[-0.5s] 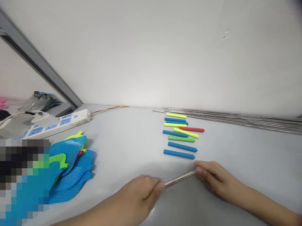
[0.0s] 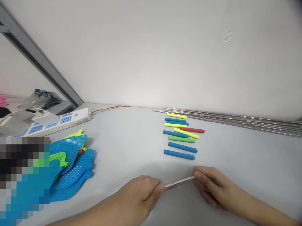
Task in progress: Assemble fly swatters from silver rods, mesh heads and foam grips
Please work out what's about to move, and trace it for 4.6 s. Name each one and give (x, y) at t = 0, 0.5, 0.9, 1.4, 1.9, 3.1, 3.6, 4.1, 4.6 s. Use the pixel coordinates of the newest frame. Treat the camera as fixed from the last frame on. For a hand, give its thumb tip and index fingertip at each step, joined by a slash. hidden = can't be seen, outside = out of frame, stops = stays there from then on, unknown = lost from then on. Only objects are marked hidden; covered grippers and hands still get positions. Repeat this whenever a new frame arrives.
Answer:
silver telescopic rod: (171, 185) (170, 188) (171, 190) (173, 193) (174, 194) (163, 216) (170, 212) (177, 180) (179, 160)
left hand: (165, 182)/(154, 206) (166, 185)/(154, 206) (168, 188)/(156, 211) (170, 189)/(156, 211) (172, 189)/(157, 211) (183, 201)/(178, 223) (178, 203)/(179, 197) (167, 167)/(164, 166) (161, 152)/(170, 152)
right hand: (194, 171)/(207, 192) (191, 178)/(204, 200) (189, 180)/(202, 204) (188, 181)/(200, 203) (186, 182)/(199, 205) (186, 176)/(198, 199) (195, 170)/(192, 203) (187, 191)/(186, 204) (193, 162)/(193, 173)

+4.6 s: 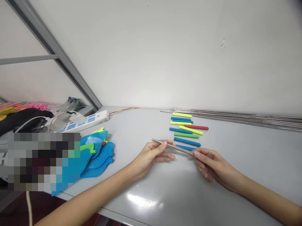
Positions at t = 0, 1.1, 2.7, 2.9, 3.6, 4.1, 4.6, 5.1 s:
silver telescopic rod: (182, 150) (181, 148) (181, 150) (180, 150) (180, 150) (182, 143) (194, 143) (194, 144)
blue mesh swatter head: (71, 167) (71, 167) (105, 151) (111, 145) (113, 141) (115, 120) (157, 157) (155, 171)
left hand: (167, 142)/(174, 143) (131, 144)/(135, 130) (122, 147)/(120, 140) (128, 139)/(124, 138) (128, 129)/(127, 131) (125, 112)/(123, 113) (165, 140)/(163, 141) (172, 159)/(176, 152)
right hand: (195, 151)/(195, 162) (196, 151)/(199, 162) (196, 151)/(200, 162) (196, 151)/(201, 163) (196, 149)/(202, 162) (198, 146)/(199, 155) (206, 136)/(205, 139) (208, 135)/(208, 139)

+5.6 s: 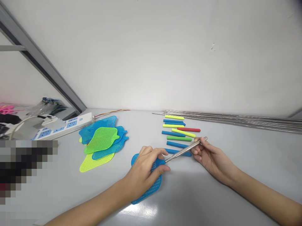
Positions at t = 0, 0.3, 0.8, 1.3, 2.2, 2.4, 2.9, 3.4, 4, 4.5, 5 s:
silver telescopic rod: (187, 149) (187, 148) (188, 150) (187, 150) (196, 148) (193, 154) (199, 165) (204, 166) (206, 167) (207, 165) (208, 169)
blue mesh swatter head: (147, 181) (141, 171) (139, 170) (137, 183) (146, 153) (139, 157) (137, 159) (141, 164) (142, 166) (145, 168) (151, 162)
left hand: (166, 165)/(168, 156) (160, 157)/(164, 158) (161, 158)/(164, 161) (162, 160)/(166, 162) (144, 135)/(155, 141) (146, 141)/(155, 145) (146, 144)/(151, 148) (150, 147)/(155, 151) (151, 148)/(156, 153) (151, 149)/(159, 153) (155, 150)/(157, 151)
right hand: (202, 137)/(198, 141) (202, 138)/(197, 141) (200, 142)/(190, 143) (199, 142)/(188, 144) (211, 137)/(211, 147) (209, 142)/(209, 162) (210, 157)/(211, 187) (209, 156)/(214, 190) (212, 158)/(213, 189) (211, 155)/(198, 177) (187, 166)/(180, 168)

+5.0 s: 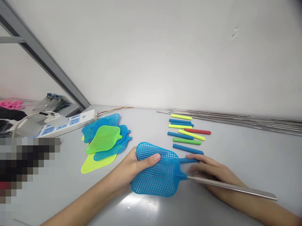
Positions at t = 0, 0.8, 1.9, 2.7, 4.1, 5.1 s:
silver telescopic rod: (228, 186) (195, 128) (178, 130) (185, 149) (188, 151) (184, 150)
blue mesh swatter head: (157, 170) (136, 141) (127, 136) (131, 143) (137, 147) (132, 141)
blue foam grip: (187, 161) (213, 144) (220, 138) (208, 152) (210, 152) (203, 151)
left hand: (162, 155)/(164, 156) (135, 126)/(135, 124) (129, 121)/(126, 119) (134, 128)/(130, 125) (142, 136)/(134, 141) (162, 165)/(174, 153)
right hand: (196, 174)/(188, 175) (217, 143)/(206, 146) (223, 141)/(220, 137) (212, 149)/(203, 148) (209, 149)/(209, 160) (206, 148)/(203, 159)

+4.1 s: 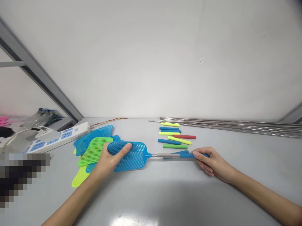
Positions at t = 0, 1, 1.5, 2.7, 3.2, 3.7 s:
silver telescopic rod: (175, 155) (171, 155) (169, 160) hidden hidden hidden
blue mesh swatter head: (128, 156) (125, 150) (119, 154) (108, 192) (108, 185) (101, 188)
blue foam grip: (194, 155) (189, 154) (187, 161) (183, 204) (180, 201) (178, 199)
left hand: (133, 145)/(126, 150) (152, 170)/(160, 158) (161, 170)/(169, 157) (169, 205)/(171, 196) (172, 210)/(171, 196) (178, 206)/(165, 197)
right hand: (193, 153)/(195, 162) (191, 152)/(189, 162) (189, 157)/(193, 173) (178, 196)/(186, 215) (177, 195)/(187, 214) (176, 194)/(188, 212)

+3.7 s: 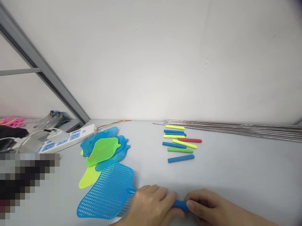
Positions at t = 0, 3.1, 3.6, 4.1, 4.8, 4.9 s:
blue mesh swatter head: (108, 190) hidden hidden (259, 161) stops
blue foam grip: (185, 207) hidden hidden hidden outside outside
left hand: (185, 214)/(171, 203) (175, 206)/(181, 209) (172, 203)/(178, 211) (172, 202)/(178, 208) (167, 200)/(171, 206) (167, 200)/(170, 206)

